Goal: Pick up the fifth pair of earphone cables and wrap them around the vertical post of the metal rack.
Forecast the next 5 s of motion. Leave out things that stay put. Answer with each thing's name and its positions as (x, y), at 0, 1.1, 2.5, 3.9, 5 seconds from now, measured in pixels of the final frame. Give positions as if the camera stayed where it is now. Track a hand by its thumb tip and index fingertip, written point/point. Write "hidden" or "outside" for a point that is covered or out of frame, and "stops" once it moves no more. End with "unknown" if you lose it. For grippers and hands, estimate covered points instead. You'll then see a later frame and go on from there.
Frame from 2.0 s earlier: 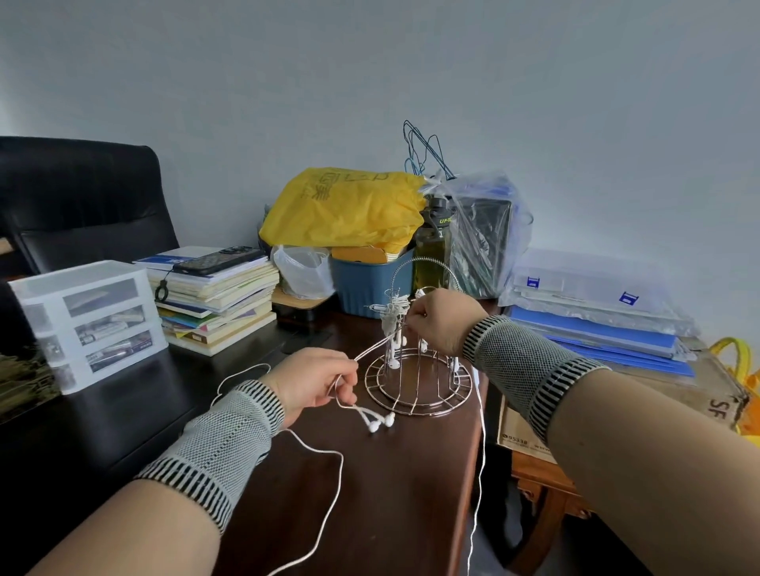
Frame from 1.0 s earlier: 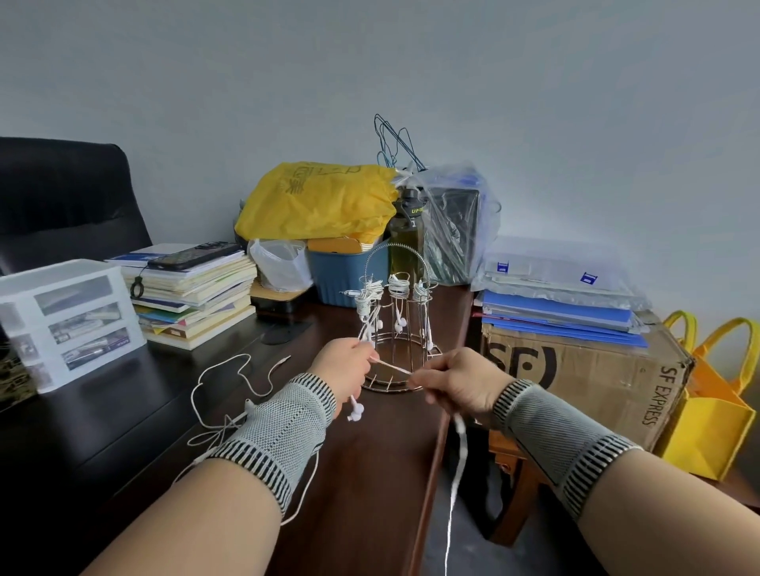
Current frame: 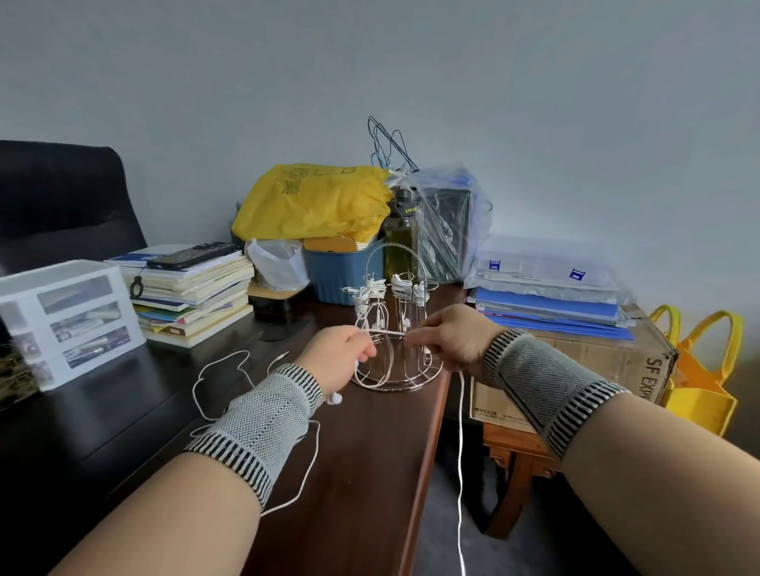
white wired earphones: (389, 336) (393, 315) (371, 308) (390, 331) (408, 335)
left hand: (363, 335)/(372, 357) (347, 328)/(355, 333) (341, 334)/(347, 333) (371, 337)/(374, 326) (390, 340)/(391, 337)
right hand: (401, 341)/(410, 350) (473, 301)/(484, 313) (385, 321)/(384, 330) (409, 330)/(407, 347) (414, 333)/(419, 348)

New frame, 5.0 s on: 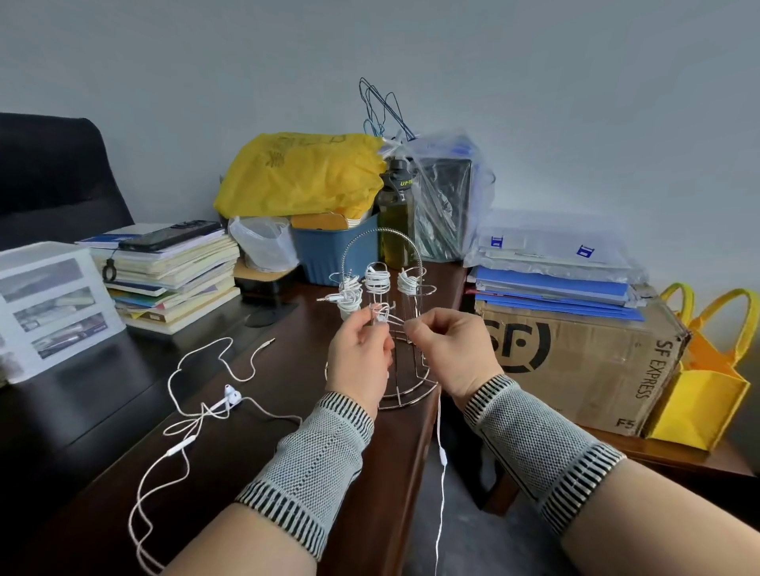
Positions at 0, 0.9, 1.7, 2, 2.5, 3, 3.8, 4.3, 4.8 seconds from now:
white wired earphones: (398, 323) (392, 321) (396, 323) (396, 326) (394, 326) (400, 325) (425, 317) (440, 388) (417, 324)
round metal wire rack: (385, 318) (385, 318) (381, 326) (384, 327) (385, 328) (392, 320) (404, 326) (388, 333) (396, 329)
left hand: (378, 328)/(380, 324) (374, 319)/(374, 301) (397, 347)/(412, 338) (403, 350)/(417, 346) (399, 351)/(405, 368) (396, 320)/(402, 315) (409, 318)/(416, 318) (399, 341)/(412, 358) (406, 324)/(419, 334)
right hand: (404, 321)/(409, 338) (408, 326)/(410, 343) (409, 330)/(406, 342) (398, 332)/(395, 343) (392, 335)/(394, 348) (395, 330)/(396, 350) (424, 268)/(436, 290) (397, 293)/(401, 301) (424, 337)/(414, 337)

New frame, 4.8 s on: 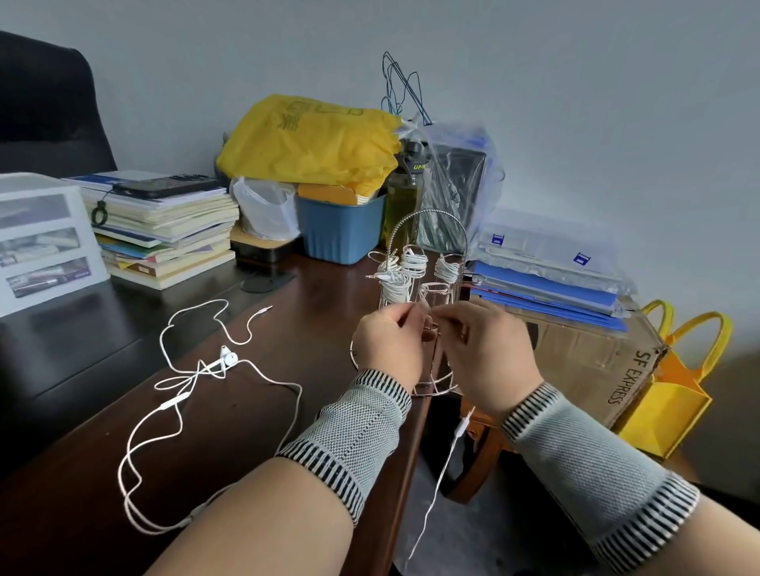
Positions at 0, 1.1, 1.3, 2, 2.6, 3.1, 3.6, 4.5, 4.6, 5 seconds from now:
white wired earphones: (431, 304) (450, 310) (444, 297) (447, 384) (441, 308) (436, 299) (454, 369) (437, 302) stops
left hand: (418, 304)/(430, 315) (426, 292)/(429, 305) (425, 293)/(432, 309) (409, 321)/(430, 329) (421, 302)/(428, 309) (422, 302)/(427, 312) (415, 321)/(427, 332) (421, 303)/(429, 308) stops
right hand: (439, 317)/(428, 316) (484, 325)/(488, 337) (470, 270)/(474, 287) (403, 298)/(416, 306) (494, 341)/(501, 355) (463, 265)/(469, 278) (414, 284)/(411, 284) (490, 315)/(495, 331) (492, 294)/(497, 314) (431, 262)/(448, 265)

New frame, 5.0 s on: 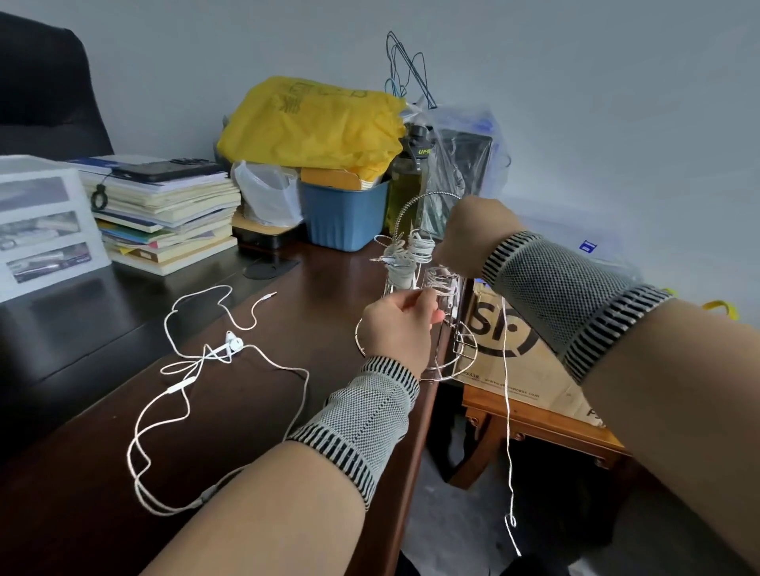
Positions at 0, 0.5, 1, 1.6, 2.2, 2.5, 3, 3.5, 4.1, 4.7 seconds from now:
white wired earphones: (439, 283) (447, 364) (439, 284) (441, 283) (440, 288) (449, 367) (439, 282) (439, 281) (437, 278) (445, 277)
round metal wire rack: (425, 290) (415, 286) (427, 288) (429, 288) (426, 288) (421, 286) (429, 288) (432, 286) (439, 278) (439, 278)
left hand: (430, 289)/(436, 299) (427, 297)/(438, 307) (424, 290)/(436, 293) (428, 290)/(437, 293) (429, 290)/(439, 300) (421, 301)/(429, 319) (429, 288)/(440, 297) (423, 285)/(429, 289) (463, 300)/(425, 304) (483, 314)/(461, 319)
right hand: (438, 246)/(456, 249) (432, 275)/(434, 280) (447, 308)/(437, 310) (504, 304)/(504, 318) (422, 254)/(428, 259) (425, 286)/(434, 297) (480, 293)/(472, 291) (467, 304)/(467, 297) (465, 281)/(467, 287) (467, 279)/(480, 283)

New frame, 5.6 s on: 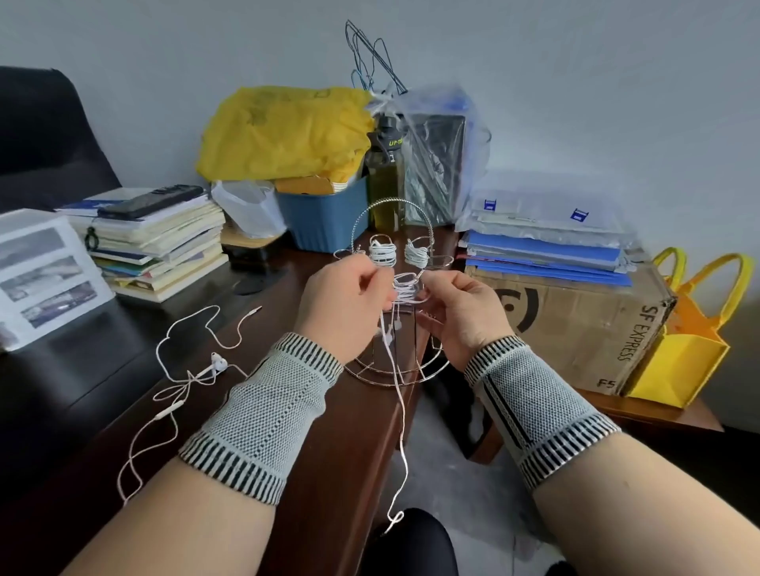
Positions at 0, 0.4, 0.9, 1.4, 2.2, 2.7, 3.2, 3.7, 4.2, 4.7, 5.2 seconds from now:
white wired earphones: (404, 289) (406, 289) (393, 285) (388, 285) (388, 287) (395, 286) (392, 285) (388, 284) stops
left hand: (385, 264)/(391, 296) (398, 269)/(399, 293) (366, 296)/(359, 321) (356, 323)/(351, 345) (379, 313)/(381, 324) (377, 257)/(378, 296) (362, 271)/(367, 309) (367, 300)/(387, 309) (374, 303)/(391, 311) (385, 306)/(384, 323) (381, 326)/(376, 335)
right hand: (416, 277)/(424, 281) (420, 276)/(425, 286) (402, 271)/(418, 281) (395, 294)/(403, 287) (388, 304)/(390, 299) (413, 284)/(411, 293) (408, 268)/(409, 290) (403, 290)/(407, 281) (397, 282)/(396, 281) (397, 283)/(397, 278) (387, 313)/(375, 300)

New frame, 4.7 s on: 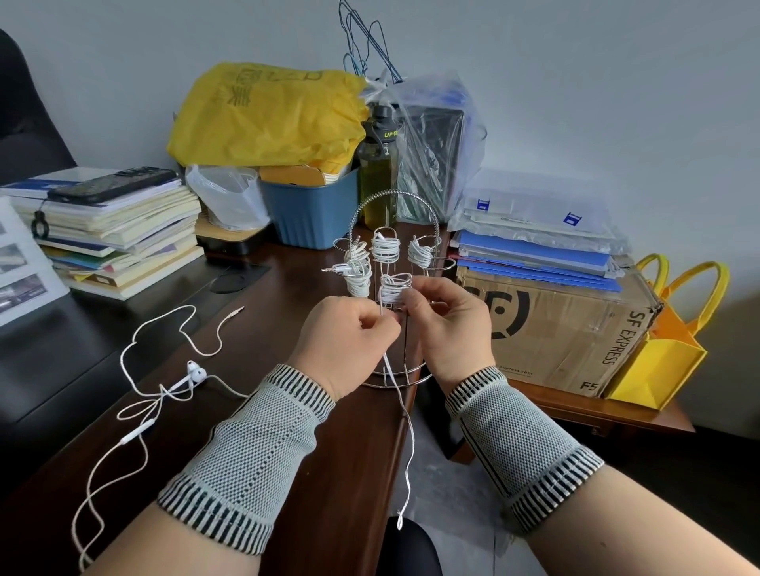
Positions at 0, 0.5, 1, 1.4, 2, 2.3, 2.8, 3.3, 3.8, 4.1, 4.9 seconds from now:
left hand: (395, 314)/(391, 332) (389, 336)/(386, 347) (372, 293)/(377, 312) (388, 247)/(377, 290) (371, 257)/(362, 306) (365, 290)/(370, 323) (376, 299)/(377, 335) (376, 302)/(388, 320) (380, 329)/(361, 352) (371, 317)/(351, 339) (383, 281)/(390, 294)
right hand: (405, 288)/(404, 282) (394, 321)/(382, 307) (403, 314)/(407, 315) (418, 283)/(412, 298) (415, 272)/(407, 294) (412, 275)/(411, 303) (405, 296)/(412, 287) (406, 290)/(410, 290) (384, 323)/(372, 302) (385, 312)/(391, 309) (423, 274)/(409, 297)

